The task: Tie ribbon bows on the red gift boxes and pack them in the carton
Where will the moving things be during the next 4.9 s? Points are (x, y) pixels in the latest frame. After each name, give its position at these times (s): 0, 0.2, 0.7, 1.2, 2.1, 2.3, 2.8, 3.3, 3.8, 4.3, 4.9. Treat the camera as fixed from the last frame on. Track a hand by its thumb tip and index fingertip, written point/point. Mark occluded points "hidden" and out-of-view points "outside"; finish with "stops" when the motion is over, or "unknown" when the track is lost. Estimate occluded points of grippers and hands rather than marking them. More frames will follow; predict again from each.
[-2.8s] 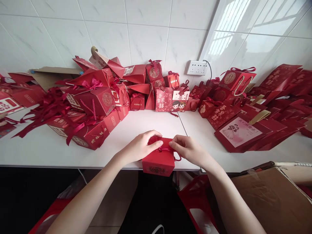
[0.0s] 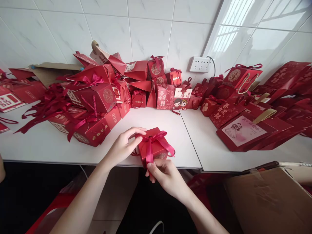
left hand: (143, 136)/(147, 135) (150, 136)/(153, 136) (155, 141)/(154, 142) (156, 141)/(154, 143) (157, 141)/(154, 143) (157, 142)/(154, 144) (158, 142)/(155, 144) (158, 139)/(155, 140) (147, 134)/(136, 146) (148, 138)/(139, 145) (141, 135)/(140, 146)
right hand: (147, 162)/(146, 178) (148, 165)/(148, 178) (174, 151)/(173, 172) (171, 157)/(177, 170) (144, 169)/(147, 184) (144, 170)/(147, 186) (180, 142)/(178, 157) (170, 169)/(177, 178) (168, 127)/(178, 141) (170, 134)/(175, 146) (181, 144)/(175, 137)

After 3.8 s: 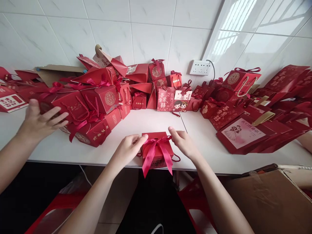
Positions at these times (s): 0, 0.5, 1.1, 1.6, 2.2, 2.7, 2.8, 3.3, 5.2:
red gift box with ribbon and cord handles: (157, 150) (157, 150) (157, 151) (165, 150) (189, 163) hidden hidden hidden hidden
left hand: (147, 135)/(135, 147) (147, 139)/(138, 146) (140, 135)/(139, 147) (153, 154)/(153, 156) (163, 140)/(161, 146) (248, 186)/(263, 168) (292, 220)/outside outside outside
right hand: (167, 128)/(177, 142) (169, 135)/(174, 147) (180, 145)/(174, 138) (168, 166)/(184, 134) (193, 177)/(227, 150) unknown

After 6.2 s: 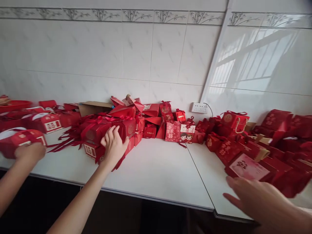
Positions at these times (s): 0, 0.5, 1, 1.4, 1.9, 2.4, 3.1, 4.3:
red gift box with gold emblem and ribbon: (127, 128) (125, 128) (166, 137) (171, 146) (167, 149) (169, 149) (170, 149) (167, 153)
left hand: (127, 137)/(119, 127) (127, 128)/(113, 120) (165, 144)/(154, 128) (161, 143)/(159, 138) (161, 139)/(157, 137) (162, 139)/(159, 148) (149, 121)/(147, 126) (170, 147)/(167, 143)

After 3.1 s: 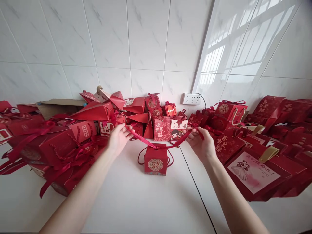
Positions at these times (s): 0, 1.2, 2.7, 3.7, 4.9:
left hand: (125, 124)/(123, 131) (156, 157)/(153, 150) (155, 149)/(155, 150) (139, 137)/(142, 140) (144, 116)/(142, 121)
right hand: (197, 127)/(194, 132) (160, 147)/(156, 150) (158, 152)/(160, 155) (181, 137)/(181, 141) (165, 121)/(164, 116)

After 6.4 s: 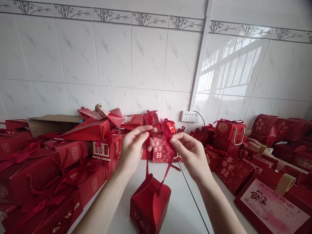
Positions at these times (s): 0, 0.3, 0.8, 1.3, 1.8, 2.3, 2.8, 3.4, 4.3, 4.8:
red gift box with gold emblem and ribbon: (150, 205) (153, 209) (152, 210) (153, 212) (160, 208) (160, 208) (160, 209) (164, 209) (162, 212) (161, 211)
left hand: (150, 132)/(152, 128) (169, 144)/(168, 143) (174, 148)/(173, 152) (164, 137)/(162, 140) (166, 147)/(168, 149) (162, 143)/(163, 145) (164, 147)/(164, 147) (127, 170)/(124, 172) (151, 194)/(141, 207) (148, 198)/(132, 204)
right hand: (171, 138)/(169, 143) (171, 140)/(170, 143) (172, 140)/(174, 129) (164, 155)/(163, 157) (164, 153)/(165, 148) (164, 151)/(160, 140) (173, 139)/(175, 133) (203, 164)/(207, 156) (170, 189)/(178, 204) (179, 201)/(185, 207)

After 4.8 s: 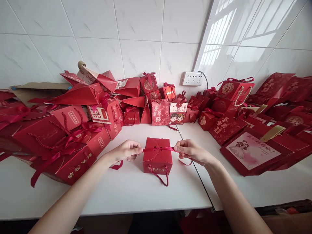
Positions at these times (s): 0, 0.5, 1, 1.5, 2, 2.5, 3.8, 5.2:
red gift box with gold emblem and ribbon: (157, 156) (159, 158) (159, 160) (158, 163) (159, 162) (160, 162) stops
left hand: (146, 148)/(134, 153) (144, 149)/(137, 157) (143, 152)/(142, 150) (155, 143)/(158, 148) (159, 136)/(157, 136) (157, 151)/(157, 151) (156, 144)/(153, 151) (150, 152)/(143, 159)
right hand: (173, 149)/(177, 153) (176, 146)/(177, 153) (159, 144)/(154, 146) (159, 145)/(156, 146) (159, 147)/(166, 142) (161, 143)/(167, 143) (171, 147)/(170, 150) (168, 153)/(176, 162)

